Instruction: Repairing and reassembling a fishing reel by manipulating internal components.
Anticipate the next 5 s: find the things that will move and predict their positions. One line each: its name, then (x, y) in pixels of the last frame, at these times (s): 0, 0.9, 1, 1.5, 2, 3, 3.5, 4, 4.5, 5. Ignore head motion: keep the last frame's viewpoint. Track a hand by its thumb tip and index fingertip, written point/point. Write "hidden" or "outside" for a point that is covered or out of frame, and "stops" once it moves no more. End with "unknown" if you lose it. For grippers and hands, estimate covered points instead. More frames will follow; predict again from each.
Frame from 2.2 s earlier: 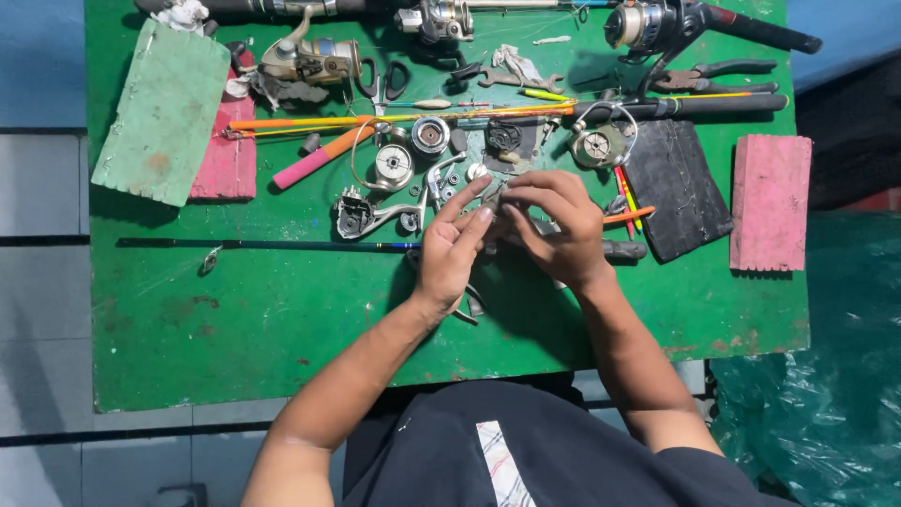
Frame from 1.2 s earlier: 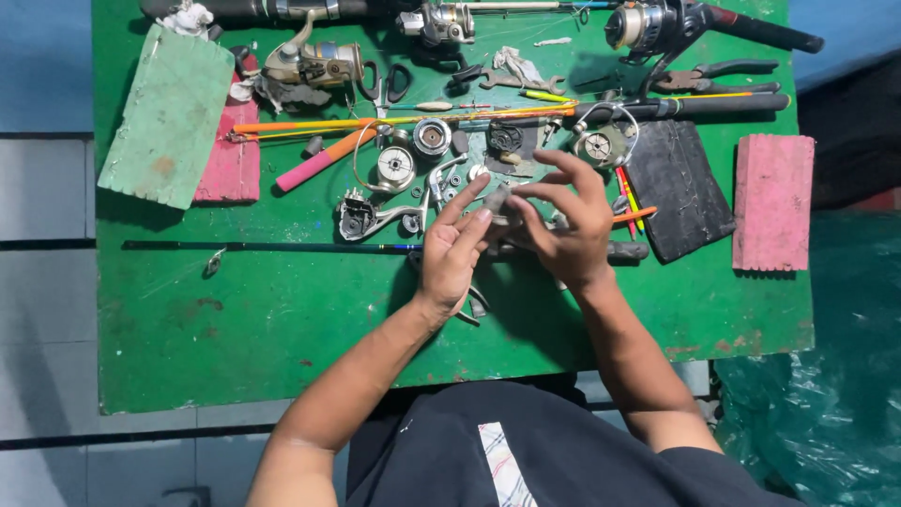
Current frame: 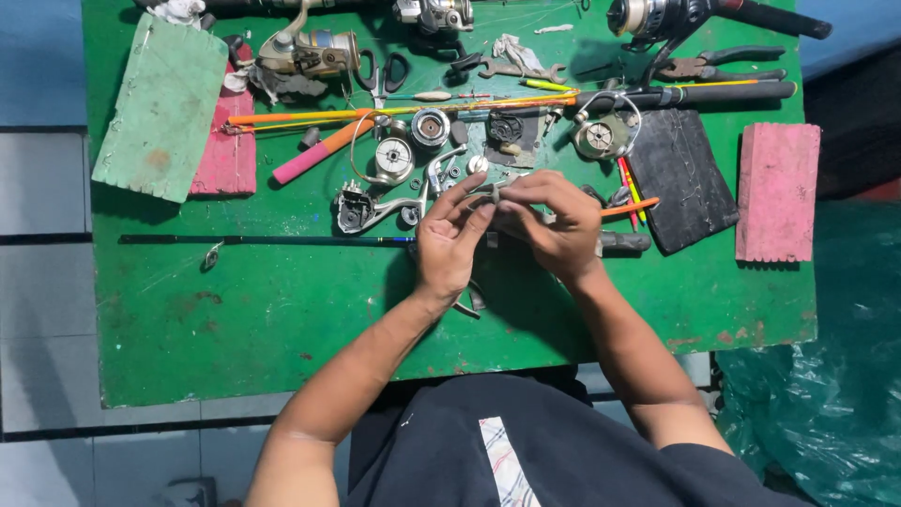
gray cleaning cloth: (498, 206) (506, 213) (503, 214) (515, 211) (525, 219) (542, 287) (543, 291) (552, 300) (539, 293) (539, 293)
open silver reel body: (365, 211) (365, 211) (365, 211) (365, 211) (365, 211) (365, 211) (360, 210) (342, 222) (452, 175) (393, 149)
left hand: (489, 209)/(479, 174) (505, 224)/(496, 193) (502, 222)/(492, 193) (507, 215)/(509, 192) (496, 200)/(497, 175) (384, 206)/(366, 169) (374, 236)/(349, 176) (362, 246)/(333, 192) (473, 193)/(443, 134) (427, 173)/(383, 119)
right hand: (499, 198)/(503, 196) (490, 224)/(513, 220) (490, 222)/(513, 220) (529, 187)/(515, 221) (563, 163)/(553, 180) (596, 173)/(593, 189) (577, 268)/(584, 257) (609, 276)/(618, 272) (556, 200)/(556, 201) (548, 154)/(548, 149)

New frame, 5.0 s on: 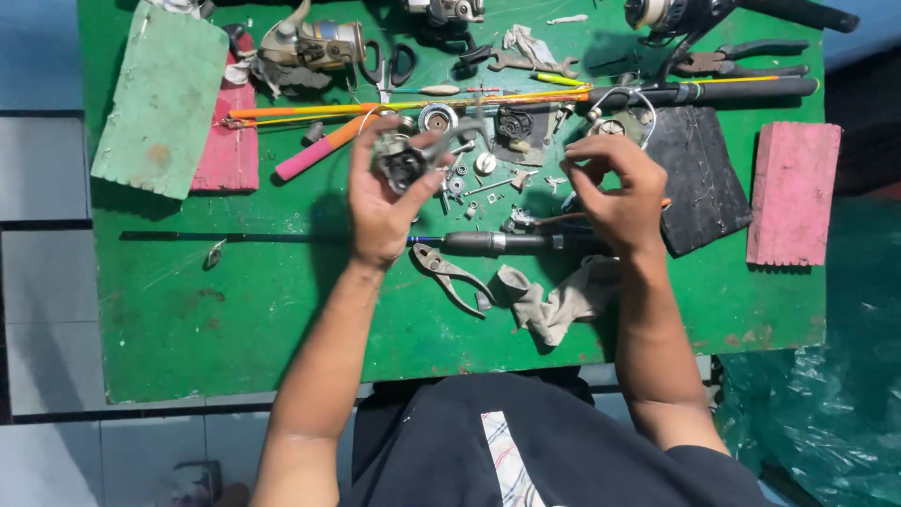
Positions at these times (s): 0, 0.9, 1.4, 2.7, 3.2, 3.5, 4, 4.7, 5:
open silver reel body: (407, 162) (461, 176) (487, 186) (485, 184) (480, 184) (481, 182) (433, 156) (427, 155) (439, 159)
orange stick: (577, 215) (577, 215) (577, 215) (577, 215) (577, 215) (577, 215) (577, 215) (553, 196) (607, 214)
left hand: (440, 177)/(395, 118) (453, 187)/(447, 138) (488, 207)/(480, 150) (496, 211)/(489, 160) (487, 203)/(480, 154) (492, 201)/(485, 149) (440, 178)/(423, 117) (421, 178)/(416, 118) (434, 181)/(430, 121)
right hand: (569, 158)/(569, 153) (560, 169)/(562, 158) (525, 192)/(528, 180) (505, 210)/(498, 194) (515, 222)/(490, 181) (510, 228)/(496, 185) (591, 162)/(589, 153) (571, 208)/(567, 193) (562, 235)/(549, 222)

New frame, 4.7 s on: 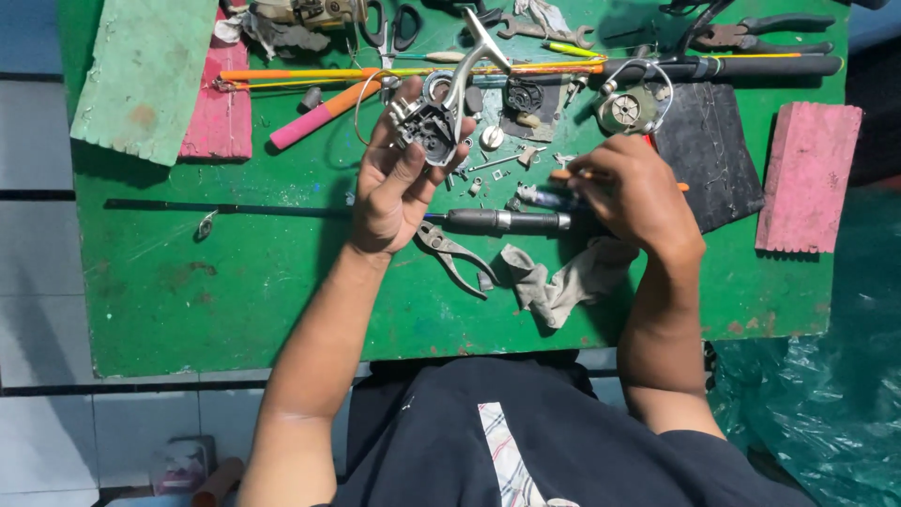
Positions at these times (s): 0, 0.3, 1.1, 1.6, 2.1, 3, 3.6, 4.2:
open silver reel body: (434, 127) (447, 131) (458, 138) (458, 140) (470, 146) (486, 160) stops
translucent blue screwdriver: (555, 200) (539, 209) (561, 188) (590, 171) (622, 178) (571, 238) stops
orange stick: (566, 175) (615, 202) stops
left hand: (423, 151)/(418, 84) (437, 155)/(434, 88) (449, 160)/(447, 93) (443, 157)/(443, 96) (459, 165)/(463, 110) (489, 182)/(477, 132) (494, 193)/(477, 136) (489, 191)/(473, 133)
right hand: (579, 187)/(576, 171) (567, 215)/(554, 200) (564, 200)/(555, 173) (590, 174)/(608, 131) (672, 186)/(661, 153) (524, 217)/(525, 200) (512, 199)/(522, 201) (516, 209)/(531, 207)

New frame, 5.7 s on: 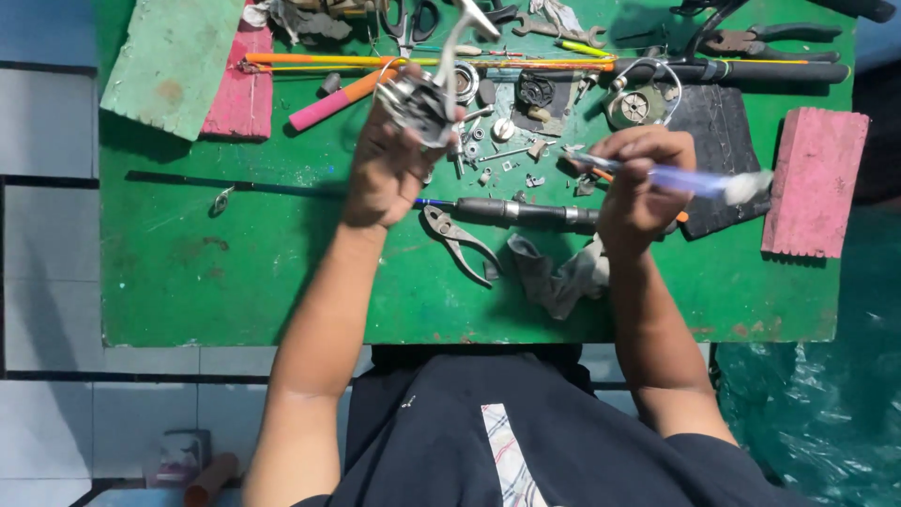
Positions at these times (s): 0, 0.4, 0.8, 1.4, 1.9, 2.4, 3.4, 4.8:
open silver reel body: (422, 103) (368, 96) (349, 102) (342, 80) (341, 68) (345, 55) (387, 72) (430, 77)
translucent blue screwdriver: (676, 179) (567, 113) (529, 180) (485, 239) (477, 224) (457, 201) (486, 194) (486, 194)
left hand: (413, 137)/(412, 68) (343, 119)/(353, 55) (314, 116)/(346, 101) (306, 98)/(330, 55) (311, 91)/(336, 24) (318, 82)/(340, 11) (358, 92)/(383, 32) (412, 91)/(432, 47)
right hand: (636, 165)/(635, 154) (563, 136)/(568, 108) (523, 195)/(530, 171) (499, 253)/(505, 231) (506, 243)/(488, 215) (468, 202)/(461, 191) (508, 109)/(499, 87) (483, 150)/(485, 132)

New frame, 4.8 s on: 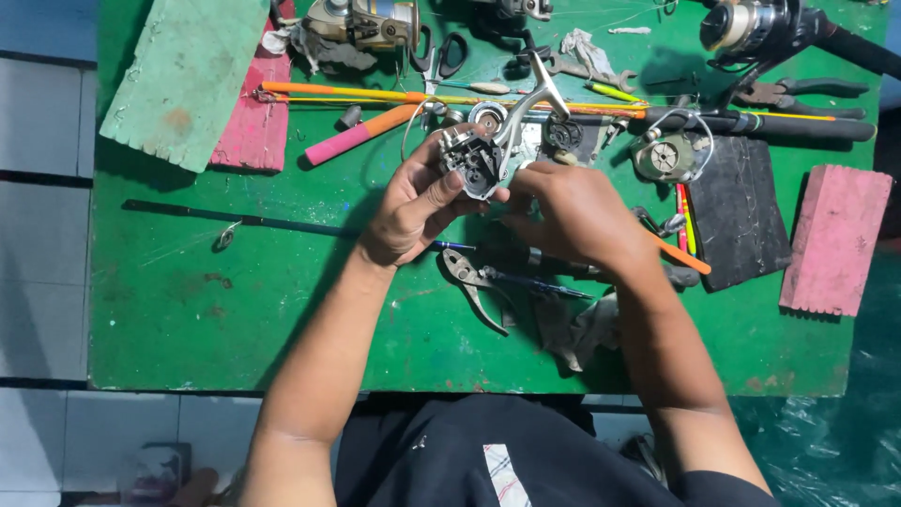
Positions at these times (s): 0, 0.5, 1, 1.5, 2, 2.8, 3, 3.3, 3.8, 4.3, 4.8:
open silver reel body: (476, 156) (491, 176) (492, 173) (495, 170) (495, 162) (474, 119) (475, 127) (480, 143) (492, 160) (490, 163) (451, 135)
small gray gear: hidden (538, 210) (539, 214) (503, 192) (493, 187) (481, 147) (479, 138) (485, 163) (486, 174) (486, 183) (448, 149)
left hand: (458, 173)/(478, 123) (476, 189)/(493, 138) (476, 189)/(492, 139) (485, 190)/(494, 138) (485, 191)/(493, 137) (465, 153)/(465, 98) (466, 155)/(465, 93) (478, 177)/(467, 111) (495, 199)/(491, 136) (480, 199)/(474, 135) (437, 168)/(441, 98)
right hand: (519, 225)/(523, 207) (527, 225)/(538, 189) (526, 223)/(536, 201) (512, 190)/(517, 196) (500, 182)/(503, 195) (510, 192)/(489, 159) (533, 193)/(513, 141) (516, 199)/(499, 171) (504, 177)/(500, 183) (501, 176)/(513, 168) (614, 218)/(609, 205)

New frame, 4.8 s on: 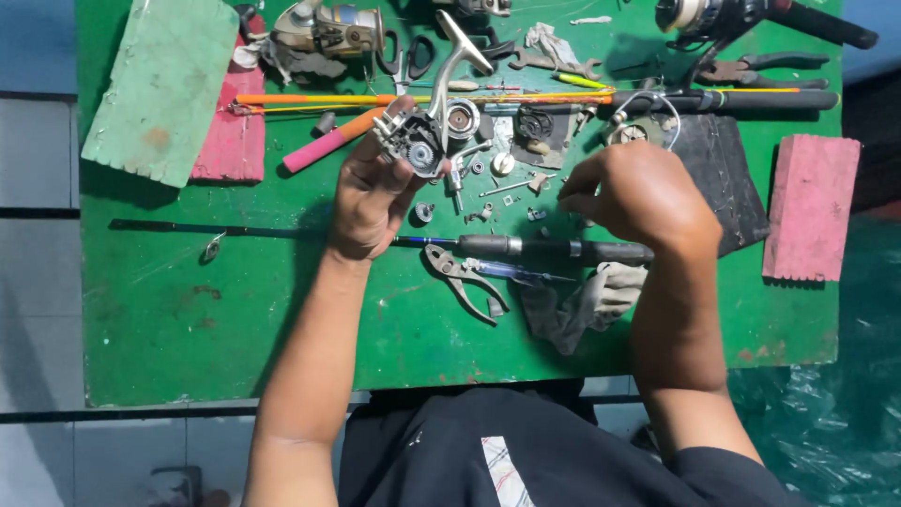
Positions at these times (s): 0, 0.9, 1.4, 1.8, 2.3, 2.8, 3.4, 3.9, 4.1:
open silver reel body: (418, 139) (430, 148) (430, 149) (433, 150) (478, 176) (482, 180) (480, 179) (470, 177) (469, 174)
small gray gear: (421, 154) (435, 163) (435, 162) (436, 164) (480, 192) (484, 200) (485, 196) (479, 192) (475, 187)
tiny metal reel piece: (536, 214) hidden hidden hidden (521, 210) (491, 202) (489, 201) (482, 196) (480, 193)
left hand: (406, 171)/(406, 105) (426, 177)/(415, 111) (424, 176)/(418, 110) (423, 175)/(421, 110) (477, 210)/(470, 146) (485, 214)/(479, 152) (486, 214)/(479, 155) (485, 215)/(467, 149) (482, 211)/(463, 147)
right hand: (582, 209)/(577, 197) (552, 213)/(562, 208) (545, 212)/(558, 203) (550, 208)/(567, 198) (526, 218)/(541, 206) (495, 205)/(509, 202) (491, 197)/(505, 197) (492, 190)/(495, 186) (486, 185)/(489, 181)

